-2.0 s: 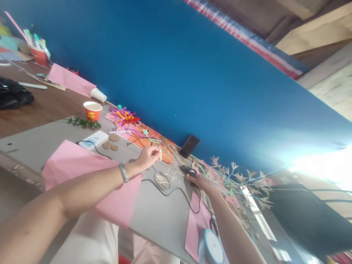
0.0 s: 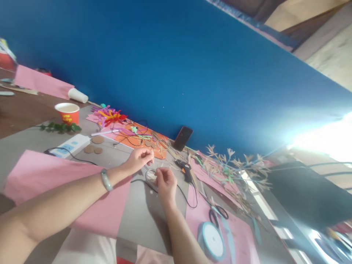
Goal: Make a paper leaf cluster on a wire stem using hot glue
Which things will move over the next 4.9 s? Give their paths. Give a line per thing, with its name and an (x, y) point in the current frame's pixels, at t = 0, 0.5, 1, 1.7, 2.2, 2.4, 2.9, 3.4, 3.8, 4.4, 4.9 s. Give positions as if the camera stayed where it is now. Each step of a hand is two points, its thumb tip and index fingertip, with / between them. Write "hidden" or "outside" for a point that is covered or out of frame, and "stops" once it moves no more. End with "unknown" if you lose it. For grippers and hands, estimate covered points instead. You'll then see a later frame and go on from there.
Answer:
small pale paper leaf: (153, 157) (152, 156) (152, 155) (151, 155) (149, 151) (150, 152) (146, 145) (156, 155) (165, 178) (164, 175) (164, 178)
left hand: (154, 157)/(152, 161) (153, 156)/(151, 160) (153, 155)/(151, 159) (152, 155)/(151, 159) (149, 151)/(148, 155) (150, 152)/(149, 155) (144, 145)/(146, 149) (154, 159)/(154, 162) (162, 183)/(160, 182) stops
right hand: (158, 169)/(158, 172) (156, 173)/(153, 176) (154, 176)/(152, 178) (154, 175)/(152, 178) (173, 168)/(172, 172) (174, 171)/(172, 174) (160, 168)/(157, 170) (155, 159)/(154, 160) (154, 156)/(154, 158) (156, 154)/(157, 156) (144, 143)/(142, 144)

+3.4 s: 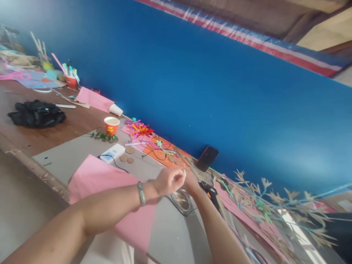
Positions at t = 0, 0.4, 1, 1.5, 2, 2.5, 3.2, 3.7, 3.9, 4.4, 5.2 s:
small pale paper leaf: (184, 175) (193, 201) (192, 197) (191, 201) (190, 199) (190, 200) (180, 196) (180, 195) (180, 194) (180, 196) (179, 197)
thin wire stem: hidden hidden hidden hidden (184, 137) (202, 143) (203, 149) (202, 160) (204, 160) (204, 167) (214, 164)
left hand: (183, 178)/(183, 182) (190, 207)/(188, 205) (188, 203)/(186, 203) (188, 204)/(185, 203) (186, 204)/(185, 203) (186, 203)/(185, 202) (186, 197)/(186, 199) (188, 196)/(186, 200) (187, 196)/(186, 199) (187, 199)/(185, 204) (186, 198)/(186, 202)
right hand: (178, 177)/(177, 178) (177, 173)/(176, 175) (179, 172)/(179, 174) (167, 159)/(165, 159) (183, 150)/(184, 152) (192, 156)/(194, 158) (190, 163)/(193, 164) (186, 170)/(188, 173) (186, 171)/(188, 173) (190, 177)/(193, 180) (199, 173)/(202, 176)

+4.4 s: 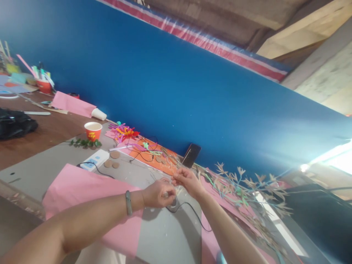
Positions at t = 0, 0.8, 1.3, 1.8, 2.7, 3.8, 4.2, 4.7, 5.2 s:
thin wire stem: (186, 163) (195, 159) (188, 161) (187, 158) (185, 157) (186, 150) (167, 154) (181, 138) (199, 118)
right hand: (174, 174)/(177, 176) (182, 169)/(185, 171) (176, 170)/(178, 173) (174, 171)/(178, 174) (174, 172)/(176, 173) (186, 161)/(185, 163) (166, 163)/(165, 164) unknown

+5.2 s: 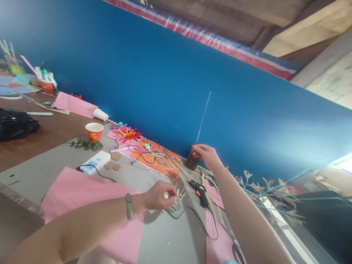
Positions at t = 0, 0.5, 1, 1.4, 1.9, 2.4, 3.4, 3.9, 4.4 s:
small pale paper leaf: (167, 195) (167, 196) (168, 197) (168, 197) (168, 198) (168, 199) (168, 199) (168, 200) (166, 187)
thin wire stem: (203, 120) (180, 134) (165, 154) (159, 162) hidden hidden (175, 139) (168, 150) hidden
left hand: (175, 198)/(176, 200) (175, 201)/(177, 203) (175, 201)/(176, 202) (175, 201)/(177, 203) (175, 202)/(178, 203) (176, 203)/(177, 205) (175, 203)/(177, 206) (175, 204)/(177, 206) (174, 187)/(173, 190)
right hand: (193, 146)/(192, 147) (187, 158)/(187, 161) (170, 164)/(168, 166) (168, 164)/(165, 166) (168, 162)/(165, 160) (163, 167)/(163, 170) (173, 149)/(174, 151) (172, 151)/(171, 149) (178, 162)/(175, 162)

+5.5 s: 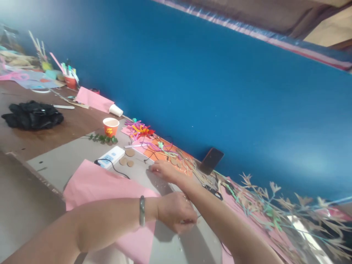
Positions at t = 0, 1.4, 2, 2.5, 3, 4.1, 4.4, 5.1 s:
thin wire stem: hidden hidden hidden (165, 170) hidden hidden hidden (178, 155)
left hand: (189, 223)/(189, 226) (191, 231)/(188, 230) (191, 233)/(187, 230) (191, 231)/(187, 229) (191, 232)/(186, 229) (191, 231)/(186, 228) (191, 228)/(187, 227) (191, 219)/(192, 221)
right hand: (155, 171)/(152, 172) (169, 174)/(168, 176) (174, 186)/(173, 187) (172, 172)/(170, 173) (163, 166)/(163, 169) (165, 168)/(162, 169) (160, 168)/(158, 171) (187, 154)/(186, 158)

